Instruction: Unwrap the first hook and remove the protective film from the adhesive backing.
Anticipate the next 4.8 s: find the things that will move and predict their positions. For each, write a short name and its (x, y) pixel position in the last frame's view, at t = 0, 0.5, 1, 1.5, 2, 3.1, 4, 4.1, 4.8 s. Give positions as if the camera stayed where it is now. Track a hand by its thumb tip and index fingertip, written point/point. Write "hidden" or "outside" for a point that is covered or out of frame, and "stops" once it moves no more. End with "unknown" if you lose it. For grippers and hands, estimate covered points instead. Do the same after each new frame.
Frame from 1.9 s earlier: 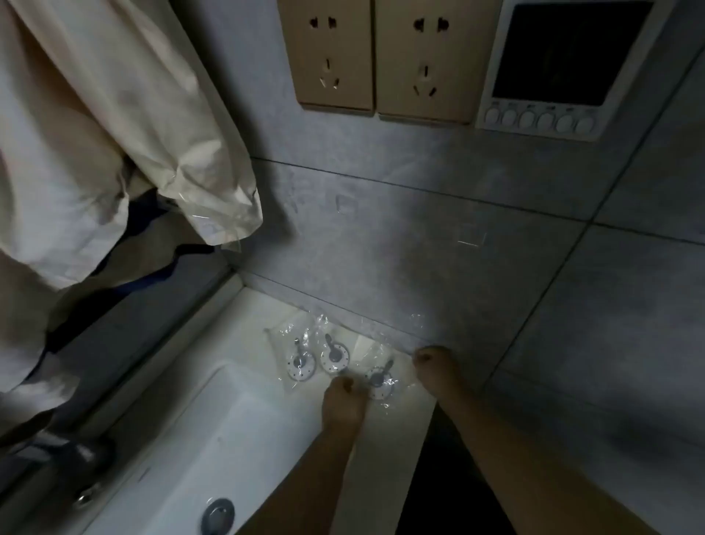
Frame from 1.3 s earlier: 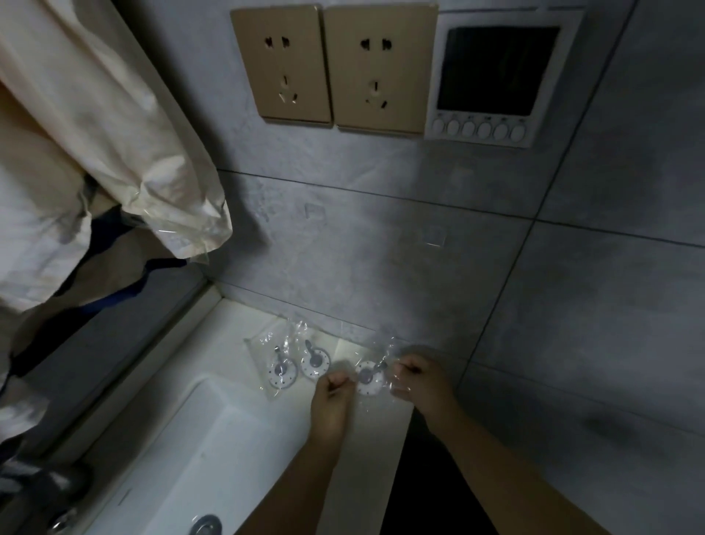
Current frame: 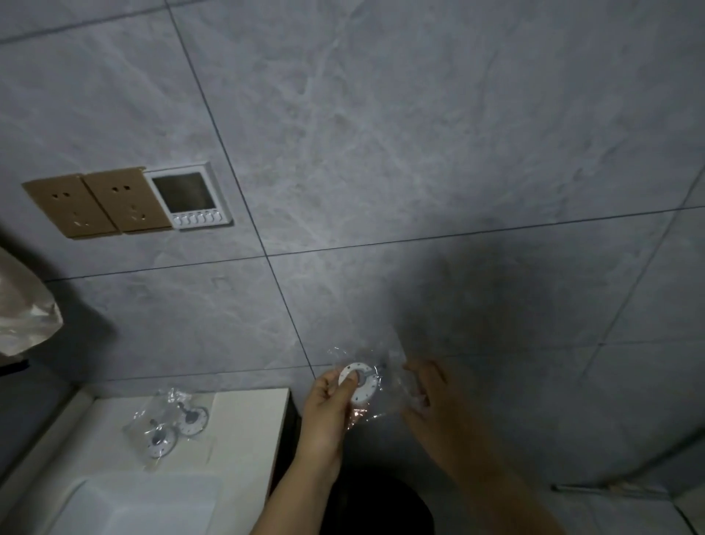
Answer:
round white and gray hook: (358, 382) (355, 373) (354, 369) (351, 376) (367, 382) (414, 397) (421, 492) (421, 500) (424, 532)
clear plastic wrapper: (377, 383) (381, 377) (379, 372) (378, 377) (380, 382) (380, 409) (377, 524) (377, 528) (378, 515)
left hand: (356, 375)/(356, 369) (351, 368)/(353, 363) (352, 363)/(352, 355) (348, 372)/(349, 361) (362, 373)/(364, 360) (361, 418)/(366, 409) outside outside outside
right hand: (398, 408)/(397, 372) (430, 370)/(431, 375) (417, 346)/(425, 344) (427, 347)/(436, 354) (390, 388)/(384, 367) (422, 400)/(421, 383) (430, 489)/(427, 484) (429, 496)/(428, 492) (431, 527)/(428, 523)

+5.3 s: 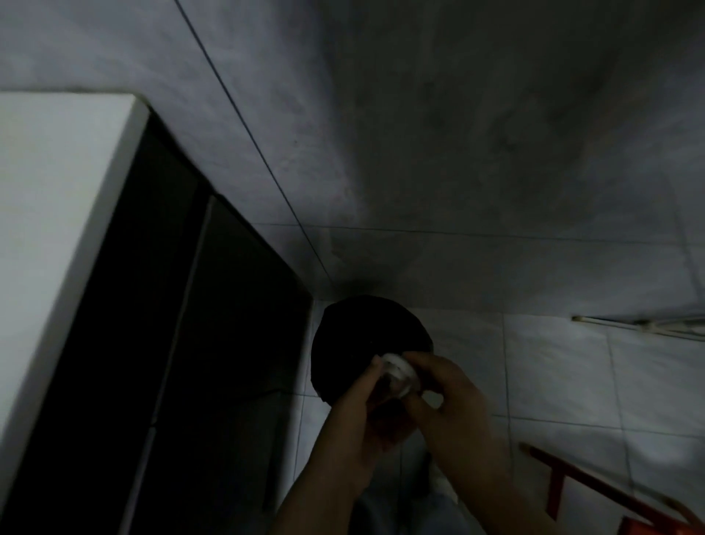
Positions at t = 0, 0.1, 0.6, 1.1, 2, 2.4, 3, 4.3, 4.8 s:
round white and gray hook: (399, 375) (391, 369) (356, 344) (346, 360) (345, 361) (341, 355) (334, 356) (320, 376) (323, 373)
clear protective film: hidden hidden (360, 337) (351, 355) (351, 354) (355, 352) (374, 366) hidden hidden
left hand: (383, 362)/(404, 370) (375, 350)/(401, 358) (339, 319)/(371, 321) (335, 331)/(369, 343) (339, 349)/(365, 332) (328, 344)/(363, 333) (315, 342)/(342, 338) (318, 368)/(326, 365) (331, 369)/(331, 360)
right hand: (396, 388)/(399, 359) (388, 390)/(383, 353) (374, 371)/(361, 332) (370, 382)/(368, 384) (351, 354)/(352, 377) (368, 337)/(362, 354) (383, 341)/(376, 350) (372, 360)/(373, 356) (383, 362)/(379, 361)

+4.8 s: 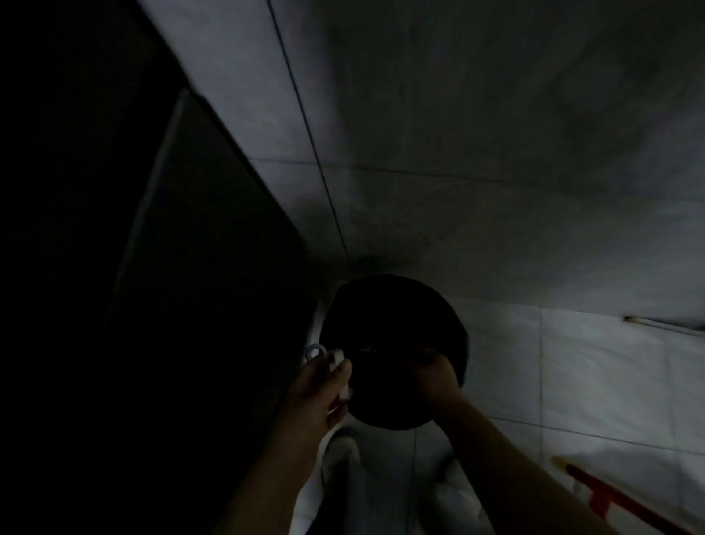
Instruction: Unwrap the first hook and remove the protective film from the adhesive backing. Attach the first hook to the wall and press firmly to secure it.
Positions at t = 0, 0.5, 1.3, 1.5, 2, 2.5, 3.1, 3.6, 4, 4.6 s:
round white and gray hook: (336, 370) (467, 226) hidden hidden hidden hidden hidden hidden hidden hidden
left hand: (347, 365)/(347, 354) (494, 339)/(418, 137) unknown
right hand: (408, 358)/(401, 356) (507, 178)/(491, 184) unknown

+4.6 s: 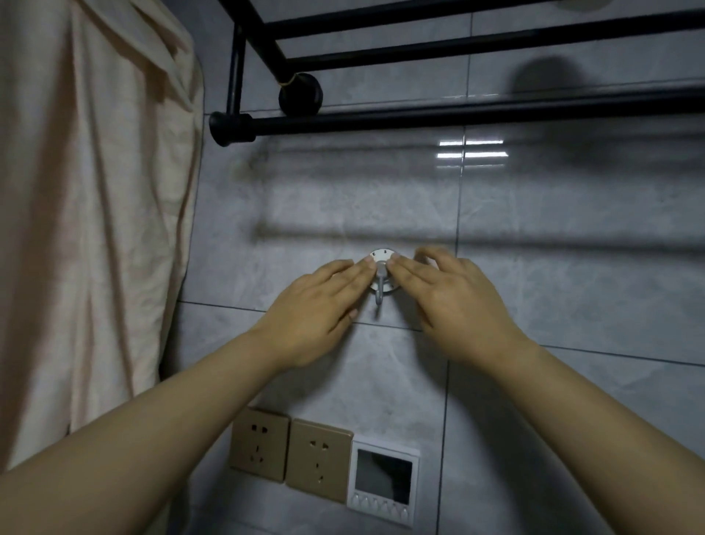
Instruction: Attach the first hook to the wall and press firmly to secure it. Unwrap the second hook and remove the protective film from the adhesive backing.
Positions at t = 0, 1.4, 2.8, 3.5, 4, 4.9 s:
left hand: (356, 307)/(373, 259) (372, 331)/(371, 273) (324, 372)/(332, 357) outside outside outside
right hand: (422, 295)/(391, 264) (394, 305)/(383, 249) (402, 399)/(389, 374) outside outside outside

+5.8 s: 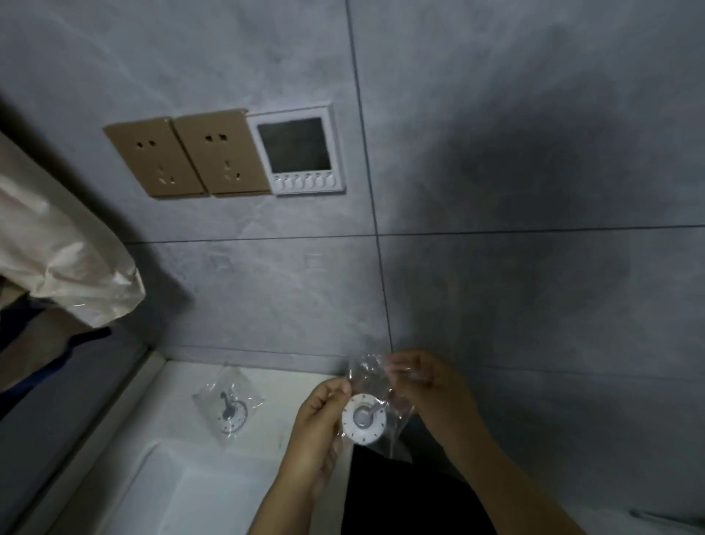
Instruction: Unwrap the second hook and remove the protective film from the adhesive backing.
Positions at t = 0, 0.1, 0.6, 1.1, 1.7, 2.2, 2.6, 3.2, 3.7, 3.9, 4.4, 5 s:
round white and gray hook: (363, 418) (379, 411) (431, 414) (448, 416) (469, 425) (457, 412) (465, 420) (474, 418) (509, 425) (516, 443) (495, 489) (494, 505)
clear plastic wrapper: (376, 404) (393, 401) (463, 420) (488, 421) (506, 440) (494, 431) (493, 438) (473, 439) (459, 443) (450, 463) (444, 525) outside
left hand: (351, 390)/(359, 388) (363, 393)/(372, 387) (437, 419)/(418, 392) (457, 425)/(439, 394) (473, 443)/(465, 406) (465, 425)/(448, 389) (469, 431)/(457, 398) (440, 425)/(449, 420) (420, 451)/(424, 448) (420, 486)/(428, 484) outside/(422, 534) outside
right hand: (388, 375)/(387, 364) (410, 368)/(412, 363) (492, 398)/(495, 386) (544, 392)/(546, 397) (544, 398)/(550, 412) (521, 405)/(527, 410) (488, 428)/(482, 413) (489, 415)/(489, 414) (524, 421)/(524, 418) (532, 447)/(526, 443) (505, 490)/(504, 493) (506, 506)/(502, 505)

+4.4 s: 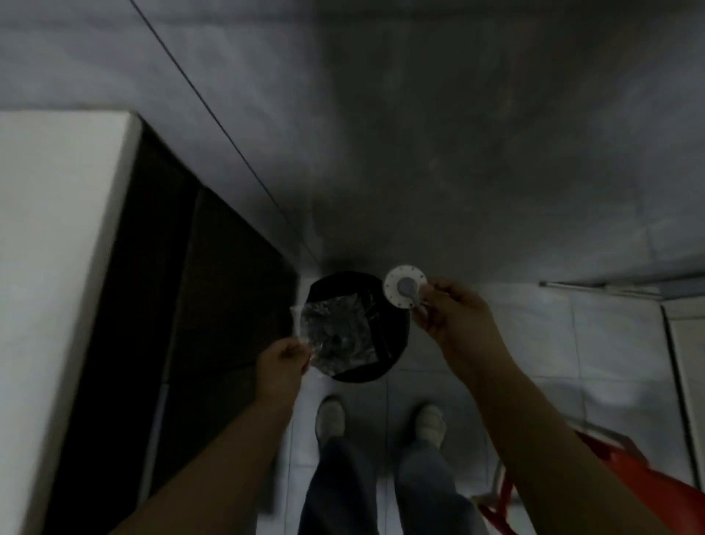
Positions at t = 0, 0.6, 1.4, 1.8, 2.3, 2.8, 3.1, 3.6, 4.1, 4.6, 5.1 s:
round white and gray hook: (405, 287) (406, 301) (391, 315) (360, 321) (354, 320) (353, 327) (353, 328) (351, 332) (339, 328) (332, 332) (321, 353)
left hand: (305, 351)/(309, 345) (324, 337)/(330, 337) (333, 324)/(339, 319) (351, 317)/(367, 317) (362, 329)/(355, 302) (363, 340)/(354, 306) (361, 340)/(354, 307) (352, 332)/(353, 313) (333, 324)/(340, 312) (319, 325)/(335, 325) (306, 347)/(328, 346)
right hand: (420, 287)/(418, 291) (421, 300)/(417, 300) (403, 312)/(401, 311) (366, 325)/(361, 315) (366, 309)/(358, 321) (360, 320)/(363, 333) (361, 322)/(362, 336) (355, 316)/(355, 331) (358, 320)/(357, 333) (368, 329)/(363, 336) (368, 341)/(367, 347)

